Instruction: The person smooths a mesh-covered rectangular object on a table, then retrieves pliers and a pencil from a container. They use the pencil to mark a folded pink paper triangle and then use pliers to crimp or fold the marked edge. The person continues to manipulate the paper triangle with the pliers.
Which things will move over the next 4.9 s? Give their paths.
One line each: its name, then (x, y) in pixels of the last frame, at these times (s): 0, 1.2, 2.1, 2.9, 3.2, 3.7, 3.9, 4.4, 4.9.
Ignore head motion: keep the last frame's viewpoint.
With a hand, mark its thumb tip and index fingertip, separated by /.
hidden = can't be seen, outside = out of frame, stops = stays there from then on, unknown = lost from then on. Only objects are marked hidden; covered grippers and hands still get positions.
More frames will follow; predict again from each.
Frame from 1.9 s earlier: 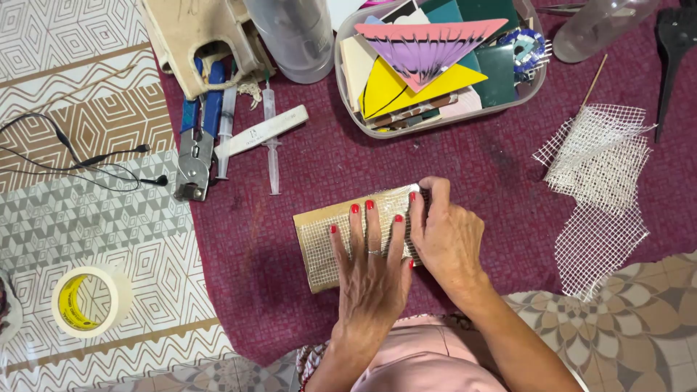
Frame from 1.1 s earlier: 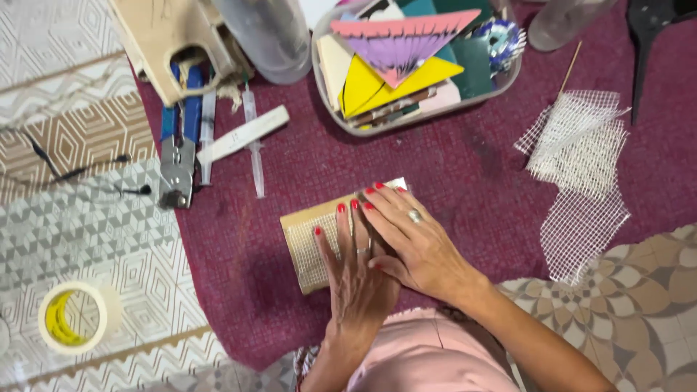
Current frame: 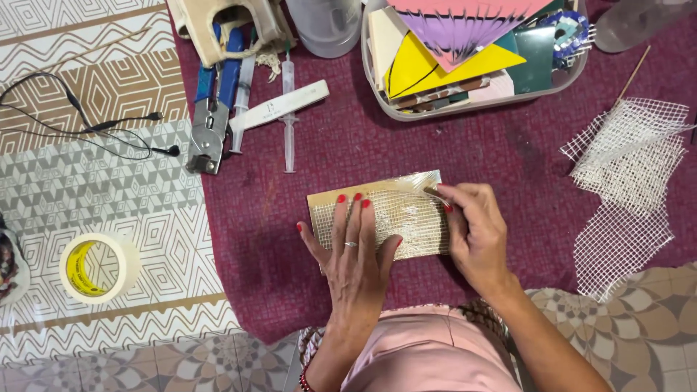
left hand: (399, 234)/(371, 204) (380, 229)/(380, 237) (383, 237)/(379, 208) (380, 233)/(376, 203) (380, 233)/(376, 204) (382, 237)/(378, 206) (376, 238)/(385, 213) (375, 245)/(377, 206) (365, 244)/(349, 201)
right hand: (455, 207)/(443, 186) (450, 199)/(447, 181) (444, 195)/(440, 182) (444, 192)/(454, 169) (439, 192)/(464, 167) (410, 223)/(393, 204) (385, 254)/(371, 207) (385, 297)/(394, 196) (450, 294)/(479, 175)

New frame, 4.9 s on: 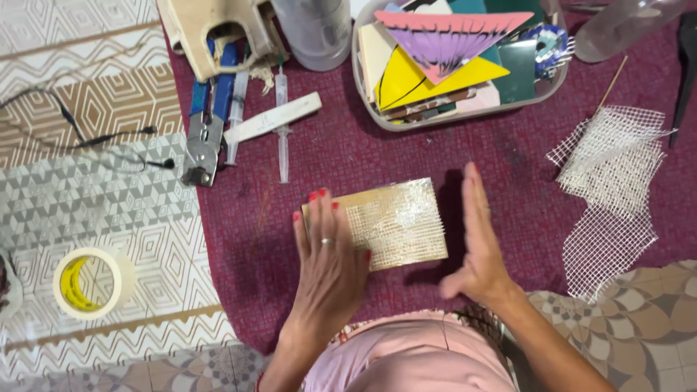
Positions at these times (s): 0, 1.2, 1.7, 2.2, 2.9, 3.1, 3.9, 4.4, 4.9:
left hand: (361, 250)/(345, 208) (407, 255)/(392, 209) (404, 255)/(391, 209) (401, 256)/(387, 207) (387, 257)/(374, 222) (387, 256)/(373, 215) (400, 277)/(350, 216) (400, 312)/(373, 255) (411, 338)/(379, 255)
right hand: (445, 297)/(469, 181) (420, 250)/(401, 215) (371, 285)/(378, 210) (387, 316)/(389, 212) (375, 300)/(381, 216) (374, 301)/(379, 213) (395, 252)/(388, 201) (369, 297)/(368, 235) (403, 252)/(370, 215)

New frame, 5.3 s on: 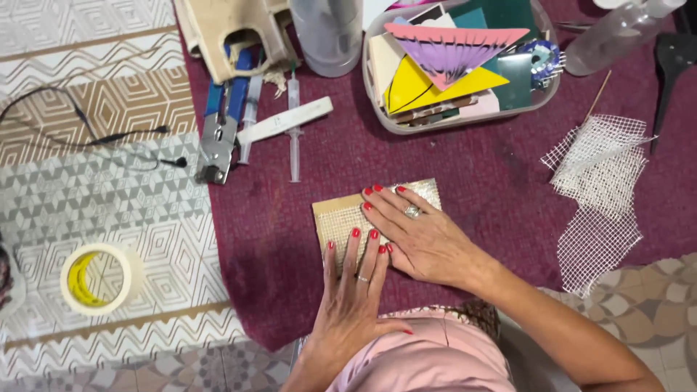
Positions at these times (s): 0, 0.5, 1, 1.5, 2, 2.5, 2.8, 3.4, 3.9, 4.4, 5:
mesh-covered tan rectangular tile: (380, 226) (380, 226) (380, 226) (380, 226) (380, 226) (380, 226) (387, 226) (379, 199) (383, 207) stops
left hand: (415, 333)/(384, 249) (386, 244)/(379, 206) (386, 244)/(376, 201) (399, 259)/(366, 202) (401, 253)/(369, 201) (408, 269)/(363, 205) (364, 274)/(325, 236) (330, 215)/(322, 159) (321, 196)/(325, 144) (390, 259)/(378, 212) (381, 254)/(364, 209)
right hand: (380, 248)/(364, 208) (397, 233)/(384, 196) (396, 232)/(381, 193) (406, 237)/(389, 204) (393, 241)/(373, 206) (403, 230)/(388, 193) (429, 207)/(423, 170) (453, 242)/(459, 200) (433, 296)/(451, 240) (387, 264)/(377, 212) (410, 266)/(427, 181)

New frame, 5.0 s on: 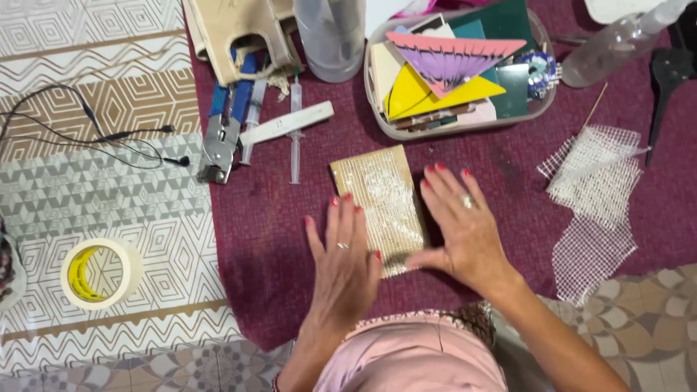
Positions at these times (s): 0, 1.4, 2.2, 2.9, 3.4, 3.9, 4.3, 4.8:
left hand: (376, 256)/(360, 211) (379, 208)/(360, 162) (389, 218)/(352, 165) (377, 254)/(372, 215) (393, 261)/(374, 217) (402, 266)/(375, 219) (416, 274)/(374, 219) (421, 281)/(365, 217)
right hand: (404, 268)/(422, 184) (351, 277)/(344, 165) (371, 263)/(375, 165) (390, 330)/(385, 213) (382, 324)/(378, 215) (382, 305)/(385, 215) (382, 299)/(395, 209) (386, 300)/(420, 202)

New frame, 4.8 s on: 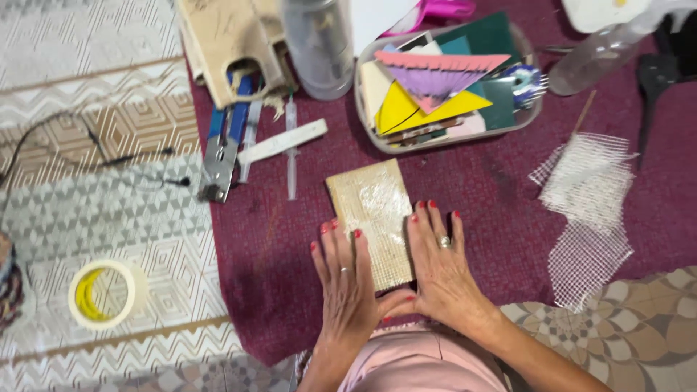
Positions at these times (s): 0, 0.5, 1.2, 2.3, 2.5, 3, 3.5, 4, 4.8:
mesh-covered tan rectangular tile: (375, 225) (331, 234) (336, 237) (340, 205) stops
pink and purple triangle: (437, 76) (437, 76) (418, 70) (424, 208) (422, 210) (423, 207) (419, 205) (402, 204) (342, 224)
tall clear plastic container: (319, 44) (319, 44) (319, 44) (319, 44) (319, 44) outside outside (30, 64) (112, 155)
blue-handled cutting pliers: hidden hidden hidden outside outside outside outside (17, 7) (153, 161)
left hand: (417, 296)/(359, 235) (375, 292)/(306, 250) (369, 290)/(298, 262) (354, 270)/(296, 235) (361, 191)/(260, 120) outside outside (103, 50)/outside (185, 180)/(69, 190)
right hand: (384, 315)/(412, 218) (365, 335)/(369, 224) (409, 129)/(425, 49) (419, 254)/(414, 193) (411, 254)/(416, 194) (412, 251)/(415, 196) (412, 244)/(416, 190) (399, 231)/(401, 200) (151, 194)/(124, 89)

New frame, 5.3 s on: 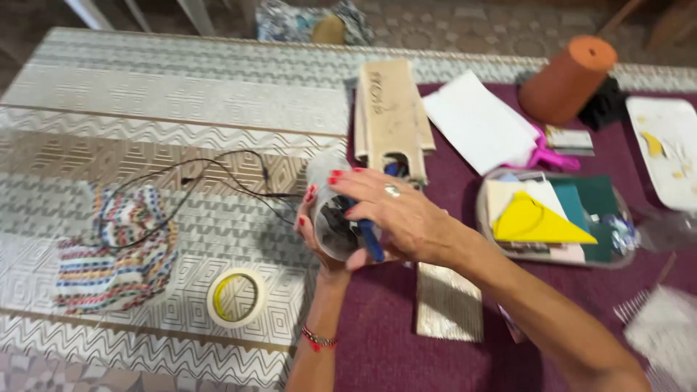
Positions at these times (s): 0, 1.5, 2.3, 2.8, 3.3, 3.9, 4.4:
tall clear plastic container: (335, 207) (349, 204) (354, 200) (350, 208) (345, 208) (349, 211) (350, 207)
blue-handled cutting pliers: (363, 226) (450, 190) stops
dark navy-handled pliers: (334, 223) (358, 223) (411, 231) (454, 238) (456, 307) (447, 294) (466, 300)
left hand: (378, 250)/(311, 216) (373, 219)/(316, 227) (367, 246)/(346, 232) (374, 221)/(343, 227) (331, 229)/(314, 215) (376, 218)/(319, 236) (344, 253)/(334, 219)
right hand: (343, 262)/(346, 213) (392, 262)/(384, 245) (368, 243)/(351, 227) (459, 247)/(465, 224) (452, 333)/(449, 328) (429, 326)/(429, 308) (343, 269)/(354, 234)

